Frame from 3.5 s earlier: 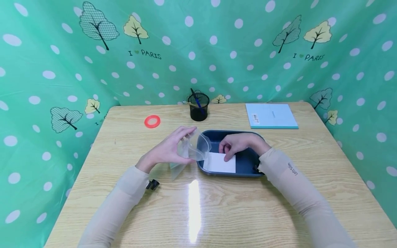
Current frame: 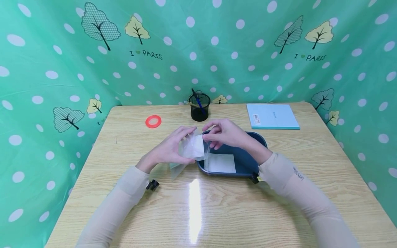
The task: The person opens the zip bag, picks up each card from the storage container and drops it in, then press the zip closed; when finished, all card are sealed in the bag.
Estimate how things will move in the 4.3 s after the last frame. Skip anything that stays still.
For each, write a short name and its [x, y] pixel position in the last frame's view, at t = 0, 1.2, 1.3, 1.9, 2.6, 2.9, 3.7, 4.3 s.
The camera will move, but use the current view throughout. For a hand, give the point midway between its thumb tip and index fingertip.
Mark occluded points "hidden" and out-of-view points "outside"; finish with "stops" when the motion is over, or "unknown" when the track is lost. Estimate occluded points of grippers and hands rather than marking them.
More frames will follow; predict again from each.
white card: [220, 163] [220, 163] [220, 163] [220, 163] [221, 165] [223, 166] [227, 165] [227, 158]
right hand: [201, 134] [216, 127] [217, 130] [219, 149] [219, 157] [220, 160] [223, 159] [226, 151]

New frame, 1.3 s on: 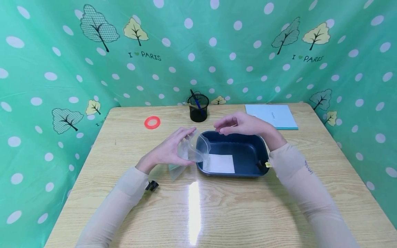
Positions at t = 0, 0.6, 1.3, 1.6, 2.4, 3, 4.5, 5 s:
white card: [219, 164] [219, 164] [219, 165] [221, 166] [224, 165] [224, 157] [219, 138] [204, 145]
right hand: [216, 130] [217, 149] [217, 158] [219, 161] [222, 160] [224, 152] [223, 129] [206, 135]

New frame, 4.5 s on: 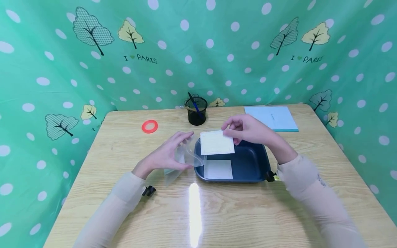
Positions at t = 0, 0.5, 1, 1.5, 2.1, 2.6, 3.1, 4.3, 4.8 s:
white card: [217, 143] [202, 149] [195, 152] [188, 153] hidden hidden hidden hidden hidden
right hand: [221, 132] [204, 139] [197, 142] [195, 140] [203, 139] [214, 147] [217, 158] [221, 168] [225, 165]

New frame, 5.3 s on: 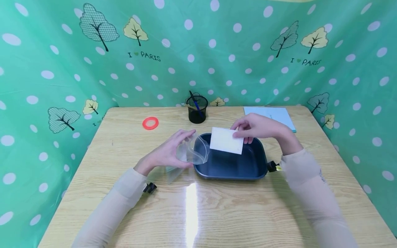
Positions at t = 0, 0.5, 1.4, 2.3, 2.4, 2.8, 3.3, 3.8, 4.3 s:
clear plastic zip bag: [187, 153] [187, 153] [187, 153] [187, 152] [187, 152] [189, 154] [193, 164] [203, 159] [205, 161]
white card: [226, 141] [216, 146] [199, 150] hidden hidden hidden hidden hidden hidden
left hand: [191, 149] [192, 149] [192, 149] [191, 147] [190, 143] [193, 138] [192, 139] [192, 139] [196, 143]
right hand: [231, 136] [219, 138] [204, 142] [205, 142] [206, 142] [205, 151] [208, 147] [217, 138] [219, 140]

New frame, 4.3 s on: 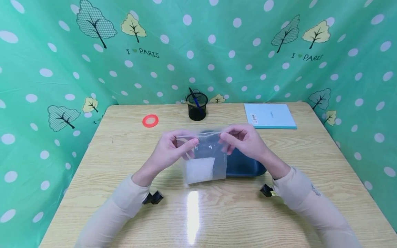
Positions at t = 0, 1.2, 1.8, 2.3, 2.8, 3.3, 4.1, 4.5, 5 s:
clear plastic zip bag: [204, 159] [208, 160] [216, 162] [212, 163] [204, 167] [193, 167] [146, 146] [136, 146] [142, 153]
left hand: [196, 141] [206, 143] [197, 153] [186, 155] [177, 160] [163, 160] [112, 127] [109, 130] [123, 131]
right hand: [219, 138] [210, 143] [220, 150] [228, 153] [225, 158] [217, 158] [166, 127] [152, 132] [156, 132]

